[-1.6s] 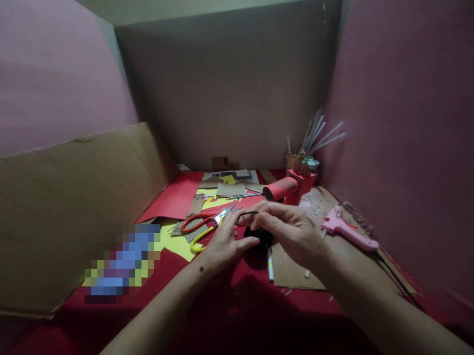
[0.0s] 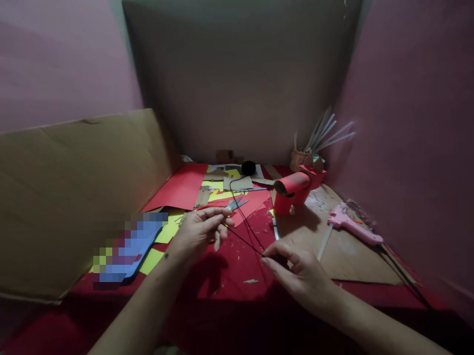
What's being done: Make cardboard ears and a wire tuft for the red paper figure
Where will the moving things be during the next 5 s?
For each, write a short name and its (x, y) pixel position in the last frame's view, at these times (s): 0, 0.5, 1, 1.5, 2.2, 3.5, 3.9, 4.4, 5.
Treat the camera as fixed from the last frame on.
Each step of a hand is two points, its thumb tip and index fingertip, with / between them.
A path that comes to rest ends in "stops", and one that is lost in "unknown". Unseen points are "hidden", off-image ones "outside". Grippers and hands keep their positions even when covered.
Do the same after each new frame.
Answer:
length of black yarn: (248, 244) (274, 272) (257, 270) (269, 228) (244, 210) (224, 196) (223, 193) (223, 197) (224, 200)
left hand: (229, 218)/(231, 215) (244, 218)/(244, 210) (249, 251)/(255, 259) (257, 239)/(271, 233) (228, 199)/(227, 197) (203, 194)/(200, 192) (202, 194)/(198, 193) (198, 198)/(199, 197) (193, 199)/(195, 198)
right hand: (265, 258)/(263, 262) (302, 288)/(294, 276) (276, 307)/(265, 291) (248, 301)/(230, 301) (265, 227)/(267, 214) (247, 191)/(245, 192) (248, 193)/(254, 190) (248, 194)/(254, 192) (254, 195)/(257, 192)

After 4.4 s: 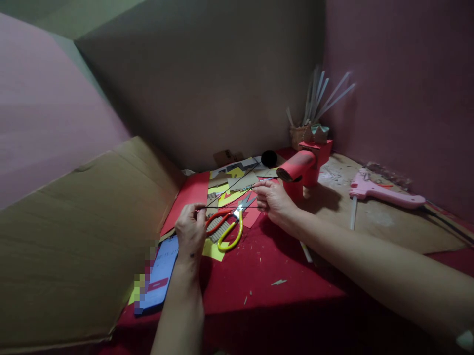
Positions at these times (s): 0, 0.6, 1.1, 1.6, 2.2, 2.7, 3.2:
length of black yarn: (228, 201) (231, 203) (231, 202) (238, 198) (228, 203) (229, 203) (226, 206)
left hand: (204, 209)/(206, 207) (201, 211)/(202, 209) (203, 221)/(207, 215) (252, 217)/(250, 219) (206, 209)/(205, 212) (208, 212)/(204, 215) (207, 226)/(207, 230)

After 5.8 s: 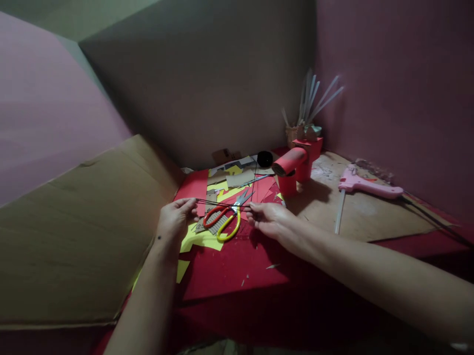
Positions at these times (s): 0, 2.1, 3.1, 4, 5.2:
length of black yarn: (222, 204) (260, 207) (219, 204) (233, 205) (293, 220)
red and yellow handled scissors: (228, 216) (228, 216) (228, 216) (228, 216) (223, 254)
left hand: (202, 199)/(198, 203) (243, 172)/(241, 171) (211, 188)/(203, 185) (227, 193)/(222, 188) (232, 275)/(244, 258)
right hand: (248, 194)/(243, 193) (272, 224)/(277, 233) unknown

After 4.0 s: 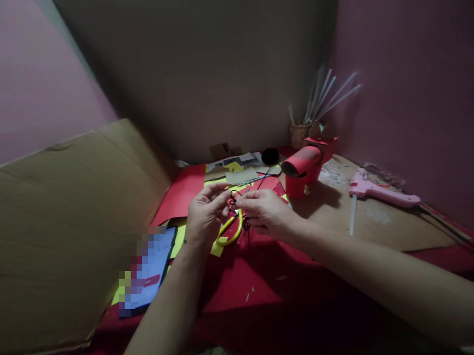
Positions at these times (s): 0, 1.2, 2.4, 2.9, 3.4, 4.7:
length of black yarn: (238, 207) (308, 227) (313, 228) (309, 232) (301, 233) (305, 226)
red and yellow handled scissors: (230, 221) (229, 267) (227, 258) (247, 253) (246, 250) (226, 226)
left hand: (232, 193)/(225, 187) (240, 295)/(254, 272) (242, 280)/(249, 248) (256, 274)/(260, 251) (254, 272)/(259, 262) (234, 227)/(229, 219)
right hand: (233, 203)/(240, 208) (298, 206)/(299, 215) (306, 210)/(309, 218) (300, 215)/(305, 222) (300, 217)/(301, 223) (292, 207)/(300, 209)

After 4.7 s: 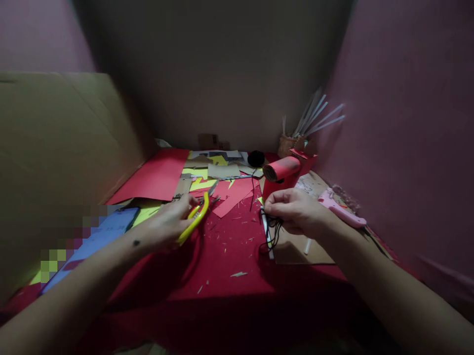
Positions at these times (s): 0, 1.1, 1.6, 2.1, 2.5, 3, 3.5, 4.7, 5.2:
length of black yarn: (271, 229) (246, 198) (244, 198) (240, 202) (239, 198) (237, 194) (239, 196) (236, 194) (239, 192)
red and yellow handled scissors: (195, 217) (182, 204) stops
left hand: (203, 220)/(200, 211) (216, 165)/(216, 166) (237, 188)/(227, 194) (247, 193)/(250, 192) (245, 187)/(245, 196) (236, 181)/(227, 189) (235, 182)/(228, 188) (237, 182)/(222, 191) (237, 181)/(230, 186)
right hand: (263, 209)/(270, 212) (246, 182)/(245, 183) (252, 193)/(247, 174) (245, 197)/(239, 177) (246, 197)/(237, 179) (238, 199)/(232, 201) (241, 200)/(237, 207) (239, 202)/(237, 210) (243, 197)/(241, 203)

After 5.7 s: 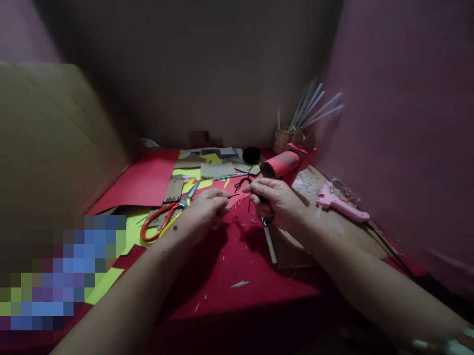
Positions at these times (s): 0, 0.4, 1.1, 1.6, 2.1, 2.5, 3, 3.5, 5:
length of black yarn: (254, 192) (256, 195) (241, 203) (238, 204) (234, 214) (229, 224) (225, 231) (228, 227) (243, 211)
left hand: (232, 203)/(231, 197) (242, 218)/(243, 192) (246, 216)/(250, 196) (230, 198)/(227, 206) (236, 190)/(228, 199) (243, 204)/(225, 221) (243, 213)/(230, 220) (241, 206)/(230, 215) (242, 188)/(237, 196)
right hand: (249, 185)/(246, 191) (249, 186)/(246, 193) (241, 202)/(240, 211) (242, 203)/(246, 216) (241, 213)/(242, 223) (237, 229)/(235, 231) (233, 238)/(230, 237) (238, 228)/(230, 232) (243, 189)/(235, 206)

